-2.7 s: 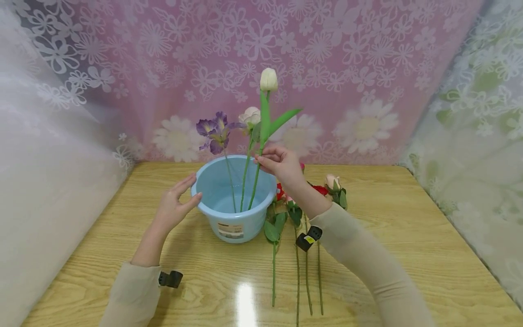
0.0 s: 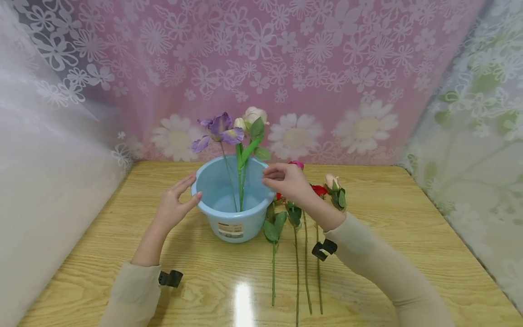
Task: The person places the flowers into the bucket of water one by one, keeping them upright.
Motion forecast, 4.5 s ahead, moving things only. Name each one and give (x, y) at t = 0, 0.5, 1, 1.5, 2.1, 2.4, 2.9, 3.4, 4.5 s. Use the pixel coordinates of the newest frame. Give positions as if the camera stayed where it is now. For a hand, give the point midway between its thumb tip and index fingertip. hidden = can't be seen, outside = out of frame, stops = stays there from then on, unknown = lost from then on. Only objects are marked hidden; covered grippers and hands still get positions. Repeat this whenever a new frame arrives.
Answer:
peach rose: (342, 205) (342, 205) (342, 205) (342, 205) (342, 205) (342, 205) (342, 205) (345, 223) (344, 216)
right hand: (267, 178) (294, 182) (320, 191) (339, 203) (352, 216) (352, 220) (351, 223) (350, 225) (350, 217)

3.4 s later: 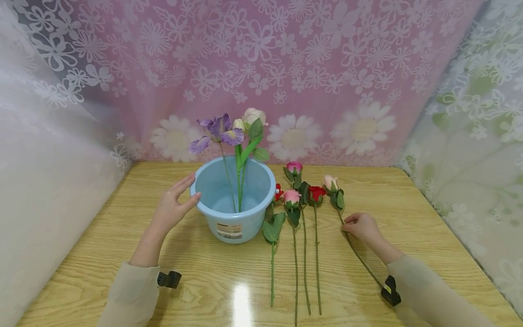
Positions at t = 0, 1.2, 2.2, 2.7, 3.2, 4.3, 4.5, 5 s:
peach rose: (343, 223) (343, 216) (342, 196) (340, 170) (328, 137) (291, 130) (282, 137) (270, 150)
right hand: (348, 226) (349, 218) (343, 198) (341, 177) (325, 151) (286, 143) (278, 154) (266, 172)

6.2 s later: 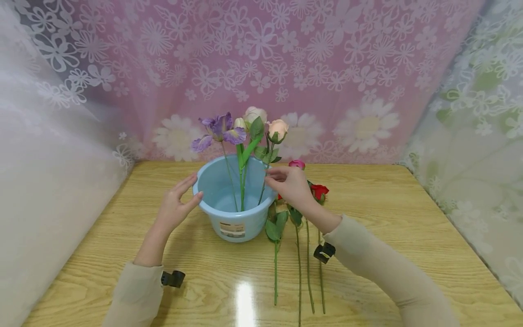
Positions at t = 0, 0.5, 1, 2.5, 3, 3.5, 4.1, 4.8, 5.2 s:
red rose: (320, 241) (320, 241) (320, 241) (320, 241) (320, 241) (315, 240) (317, 236) (318, 219) (316, 197)
right hand: (271, 176) (289, 181) (309, 192) (326, 223) (324, 224) (323, 225) (325, 221) (328, 203) (327, 185)

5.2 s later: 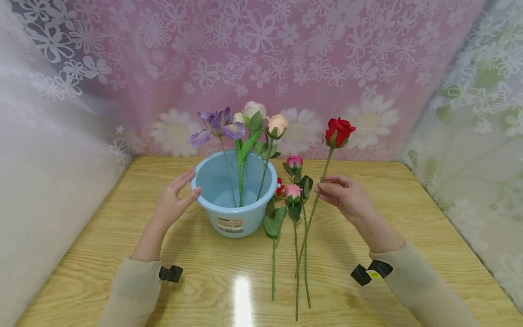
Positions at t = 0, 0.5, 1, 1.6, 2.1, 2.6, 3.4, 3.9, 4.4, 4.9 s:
red rose: (318, 194) (313, 159) (298, 110) (270, 122) (252, 147) (240, 157) (208, 163) stops
right hand: (326, 181) (321, 149) (304, 109) (274, 123) (257, 150) (244, 165) (235, 168) (257, 166) (283, 181) (301, 196)

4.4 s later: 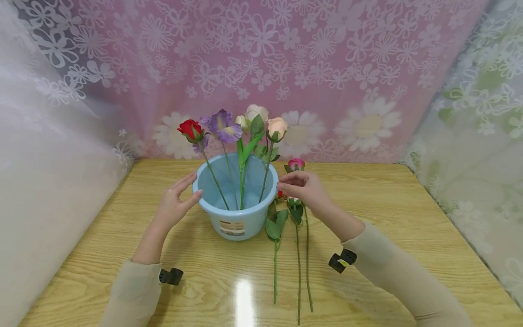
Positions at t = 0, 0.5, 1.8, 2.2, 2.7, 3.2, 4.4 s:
magenta rose with leaves: (307, 223) (307, 223) (307, 223) (307, 223) (306, 221) (308, 221) (322, 188)
right hand: (284, 183) (302, 198) (317, 218) (312, 221) (311, 223) (313, 222) (324, 195)

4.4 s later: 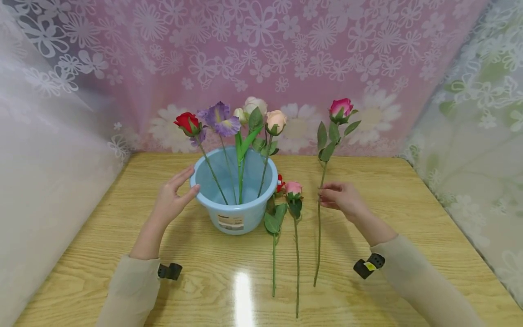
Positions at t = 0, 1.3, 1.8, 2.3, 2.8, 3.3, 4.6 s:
magenta rose with leaves: (322, 183) (345, 95) (341, 68) (290, 95) (261, 115) (250, 126) (244, 141)
right hand: (324, 190) (329, 125) (320, 98) (281, 123) (261, 146) (253, 154) (285, 170)

